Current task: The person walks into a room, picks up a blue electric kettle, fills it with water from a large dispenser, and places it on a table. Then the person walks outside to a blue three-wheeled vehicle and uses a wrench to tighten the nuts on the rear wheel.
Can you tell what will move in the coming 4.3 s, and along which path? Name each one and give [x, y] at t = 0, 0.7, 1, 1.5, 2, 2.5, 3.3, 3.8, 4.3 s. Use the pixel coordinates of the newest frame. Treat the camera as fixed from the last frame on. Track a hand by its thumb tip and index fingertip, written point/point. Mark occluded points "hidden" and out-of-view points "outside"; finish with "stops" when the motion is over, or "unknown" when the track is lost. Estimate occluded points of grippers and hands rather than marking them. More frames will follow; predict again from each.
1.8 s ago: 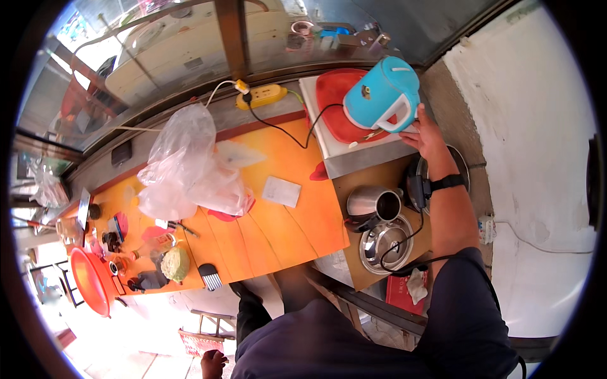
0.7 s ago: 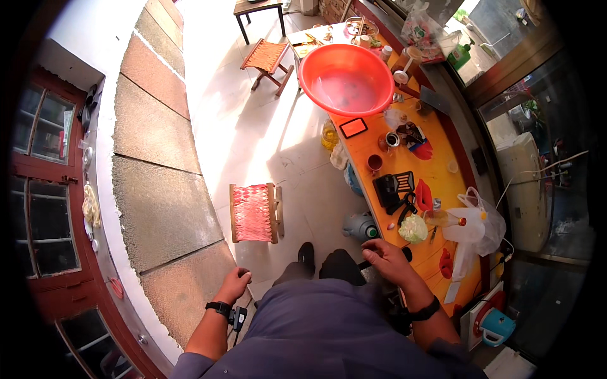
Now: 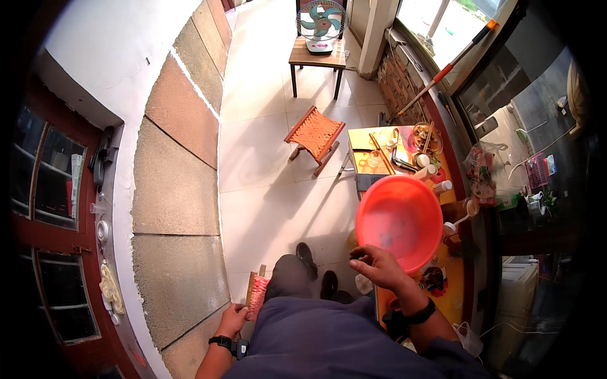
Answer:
left hand: [247, 308]/[246, 308] [198, 126]/[198, 130] [194, 97]/[194, 102] [208, 43]/[207, 47] [239, 7]/[237, 10] outside outside outside outside
right hand: [351, 263]/[353, 255] [257, 72]/[262, 77] [245, 27]/[249, 33] outside outside outside outside outside outside

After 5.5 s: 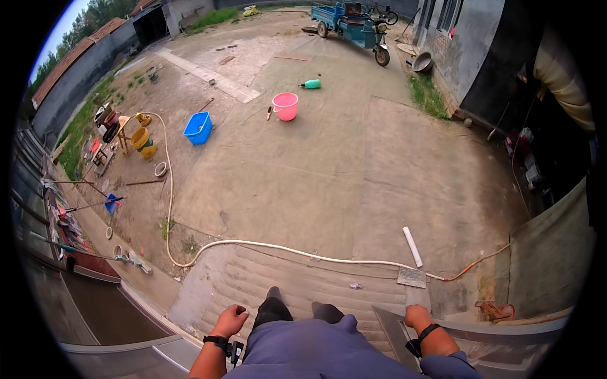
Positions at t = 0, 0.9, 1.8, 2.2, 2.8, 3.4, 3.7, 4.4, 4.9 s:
metal-framed screen door: [469, 346] outside hidden hidden hidden hidden hidden hidden hidden
left hand: [247, 313]/[242, 310] [241, 256]/[238, 255] [297, 195]/[292, 197] [318, 147]/[313, 149] [329, 115]/[325, 119] [331, 67]/[328, 70] [329, 61]/[326, 63] [321, 38]/[319, 40] [315, 32]/[314, 34]
right hand: [408, 317]/[409, 314] outside/[348, 378] [390, 233]/[394, 230] [391, 208]/[394, 211] [398, 119]/[400, 120] [386, 92]/[388, 95] [380, 75]/[381, 77] [360, 47]/[361, 49] [343, 33]/[344, 34]

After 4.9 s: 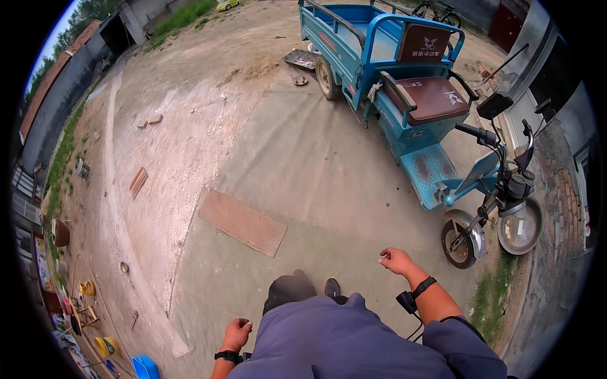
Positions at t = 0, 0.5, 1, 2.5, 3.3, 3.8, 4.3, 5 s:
thin metal wire pin: hidden hidden hidden hidden hidden hidden [302, 67] [323, 82]
left hand: [250, 324]/[248, 323] [230, 186]/[227, 189] [235, 116]/[232, 122] [234, 40]/[233, 42] [251, 40]/[247, 41] [265, 44]/[261, 45] [285, 53]/[283, 54] [319, 79]/[319, 82]
right hand: [381, 261]/[383, 254] [358, 174]/[362, 174] [313, 109]/[313, 112] [256, 39]/[256, 42] [269, 51]/[270, 54] [282, 58]/[283, 62] [301, 64]/[303, 69] [323, 81]/[324, 84]

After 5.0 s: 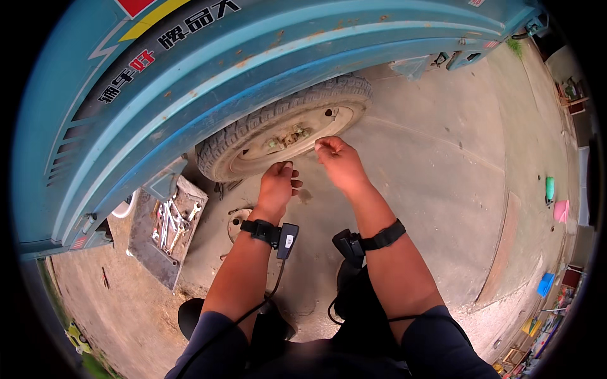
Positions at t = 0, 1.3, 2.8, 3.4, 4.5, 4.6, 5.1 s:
thin metal wire pin: [318, 144] [299, 140] [297, 141] [296, 140] hidden hidden hidden
left hand: [289, 165]/[292, 166] [288, 146]/[294, 148] [288, 147]/[279, 150] [283, 146]/[281, 148] [287, 152]/[283, 144] [286, 153]/[282, 144] [258, 230]/[260, 225]
right hand: [317, 145]/[318, 143] [300, 138]/[297, 138] [298, 138]/[297, 139] [298, 139]/[297, 140] [298, 136]/[297, 136] [297, 136]/[295, 137] [304, 133]/[301, 135]

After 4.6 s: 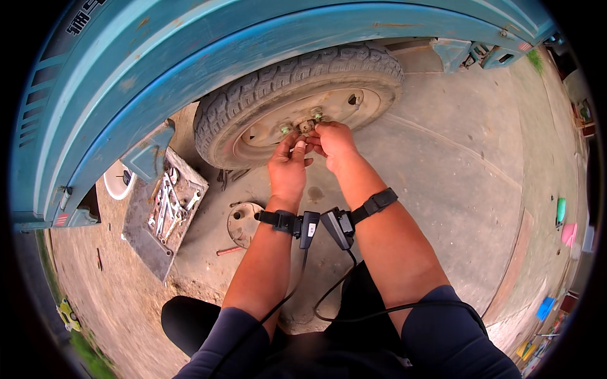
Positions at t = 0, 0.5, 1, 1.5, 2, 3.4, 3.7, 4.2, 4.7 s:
rusty metal pliers: [239, 174] [239, 174] [239, 174] [239, 174] [246, 172] [314, 164] [320, 159] [310, 165] [294, 173]
thin metal wire pin: hidden hidden hidden hidden [325, 137] [338, 133] [341, 134] [334, 137] [315, 143]
left hand: [301, 142]/[298, 132] [261, 226]/[264, 221] [197, 196]/[198, 191] [197, 190]/[197, 186] [242, 182]/[240, 171] [350, 167]/[341, 168] [347, 169]/[337, 172] [340, 176]/[331, 180] [319, 187]/[311, 189]
right hand: [316, 126]/[314, 126] [324, 123]/[320, 125] [333, 124]/[334, 121] [335, 126]/[337, 122] [329, 126]/[329, 124] [342, 121]/[338, 121] [343, 121]/[340, 122] [334, 125]/[331, 127] [315, 125]/[316, 130]

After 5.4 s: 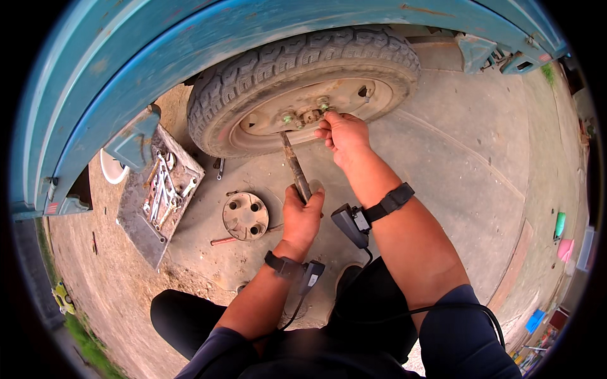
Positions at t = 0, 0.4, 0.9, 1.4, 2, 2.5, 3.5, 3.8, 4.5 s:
rusty metal pliers: [296, 169] [290, 174] [313, 237] [290, 254] hidden hidden [286, 253] stops
thin metal wire pin: [322, 128] [342, 131] [296, 157] [261, 178] [240, 214] [328, 140] [313, 128] [321, 117] [323, 115]
left hand: [321, 188]/[311, 192] [315, 193]/[306, 197] [315, 256]/[300, 249] [286, 262]/[274, 245] [219, 223]/[222, 234] [151, 204]/[155, 208] [156, 195]/[159, 198] stops
right hand: [326, 112]/[327, 117] [347, 116]/[347, 122] [299, 147]/[303, 153] [262, 169]/[267, 174] [245, 208]/[251, 211] [327, 120]/[328, 126] [320, 109]/[316, 114] [328, 113]/[324, 114] [325, 124]/[322, 110]

